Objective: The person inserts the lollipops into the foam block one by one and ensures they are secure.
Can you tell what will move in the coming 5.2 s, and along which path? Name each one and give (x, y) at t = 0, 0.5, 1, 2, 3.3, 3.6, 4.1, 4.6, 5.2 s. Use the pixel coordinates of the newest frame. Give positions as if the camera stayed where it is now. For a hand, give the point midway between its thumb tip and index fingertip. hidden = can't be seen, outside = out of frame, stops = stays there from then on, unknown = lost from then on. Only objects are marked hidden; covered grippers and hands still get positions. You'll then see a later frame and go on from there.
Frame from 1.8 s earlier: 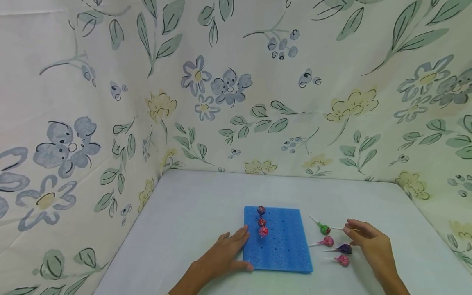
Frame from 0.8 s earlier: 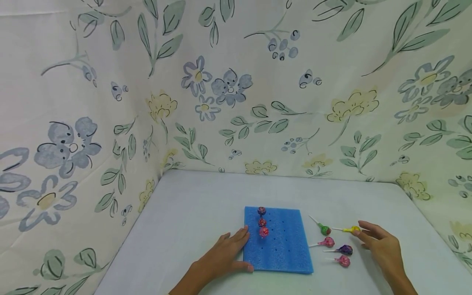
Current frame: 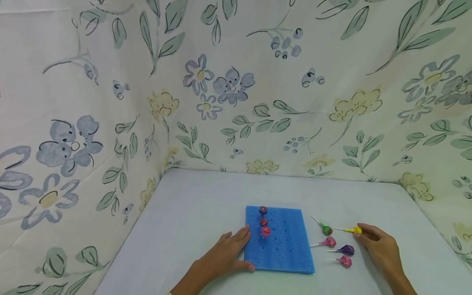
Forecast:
yellow lollipop: (356, 231) (358, 232) (363, 227) (343, 222) (305, 230) (294, 235) (283, 237) (274, 238) (268, 241)
right hand: (359, 231) (362, 232) (364, 225) (341, 225) (303, 235) (293, 240) (281, 243) (271, 243) (265, 245)

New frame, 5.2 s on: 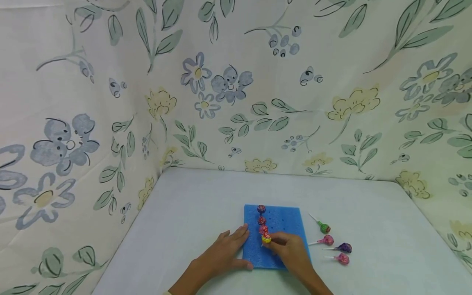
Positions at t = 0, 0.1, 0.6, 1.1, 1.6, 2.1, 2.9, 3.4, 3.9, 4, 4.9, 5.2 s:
purple lollipop: (344, 247) (344, 247) (344, 247) (344, 247) (344, 247) (344, 247) (344, 247) (344, 247) (344, 246) (344, 246) (347, 235) (346, 233)
right hand: (263, 244) (263, 245) (265, 245) (295, 238) (317, 237) (330, 238) (347, 242) (346, 246) (345, 246) (345, 245) (346, 233) (343, 230)

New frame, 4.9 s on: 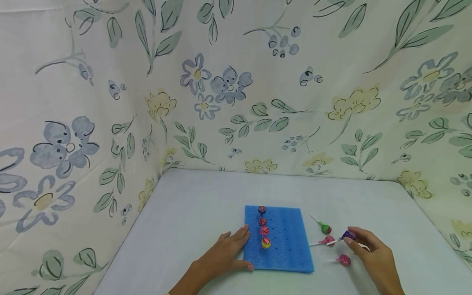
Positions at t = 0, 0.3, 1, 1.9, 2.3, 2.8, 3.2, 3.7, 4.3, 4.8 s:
purple lollipop: (348, 236) (347, 233) (343, 230) (318, 221) (306, 219) (294, 218) (287, 216) (280, 211) (274, 211) (272, 213)
right hand: (347, 233) (344, 231) (337, 227) (314, 229) (303, 227) (290, 224) (283, 222) (277, 218) (271, 217) (270, 220)

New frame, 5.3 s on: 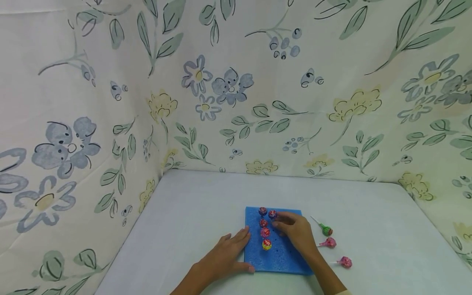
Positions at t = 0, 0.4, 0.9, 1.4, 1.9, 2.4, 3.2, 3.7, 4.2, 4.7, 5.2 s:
pink lollipop: (345, 262) (345, 262) (345, 262) (345, 262) (345, 262) (345, 262) (345, 262) (344, 262) (345, 248) (341, 239) (334, 232)
right hand: (275, 220) (283, 224) (295, 228) (310, 234) (325, 239) (338, 245) (344, 260) (341, 262) (343, 248) (338, 238) (334, 238)

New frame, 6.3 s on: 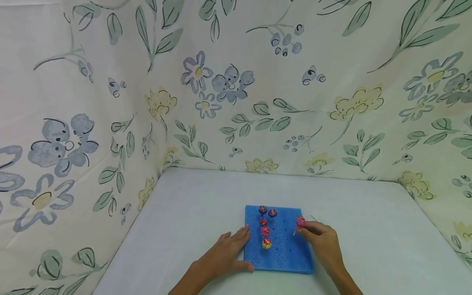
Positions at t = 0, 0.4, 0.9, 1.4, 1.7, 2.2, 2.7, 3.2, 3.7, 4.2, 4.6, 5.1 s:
pink lollipop: (300, 222) (290, 221) (281, 219) (277, 221) stops
right hand: (297, 228) (286, 226) (277, 224) (275, 227) (275, 228) (277, 227) (288, 224) (303, 224) (316, 226) (327, 231) (331, 236) (332, 240)

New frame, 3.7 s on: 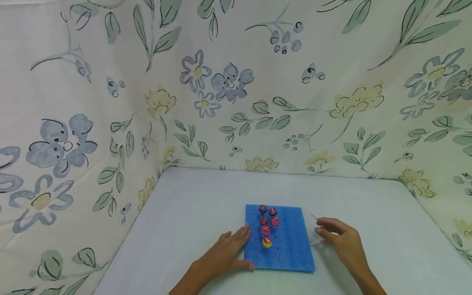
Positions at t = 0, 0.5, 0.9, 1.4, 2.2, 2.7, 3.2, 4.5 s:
pink lollipop: (330, 240) (330, 240) (330, 240) (330, 240) (330, 240) (333, 235) (338, 232) (305, 226)
right hand: (316, 225) (328, 230) (331, 235) (333, 239) (332, 240) (331, 234) (333, 230) (302, 233)

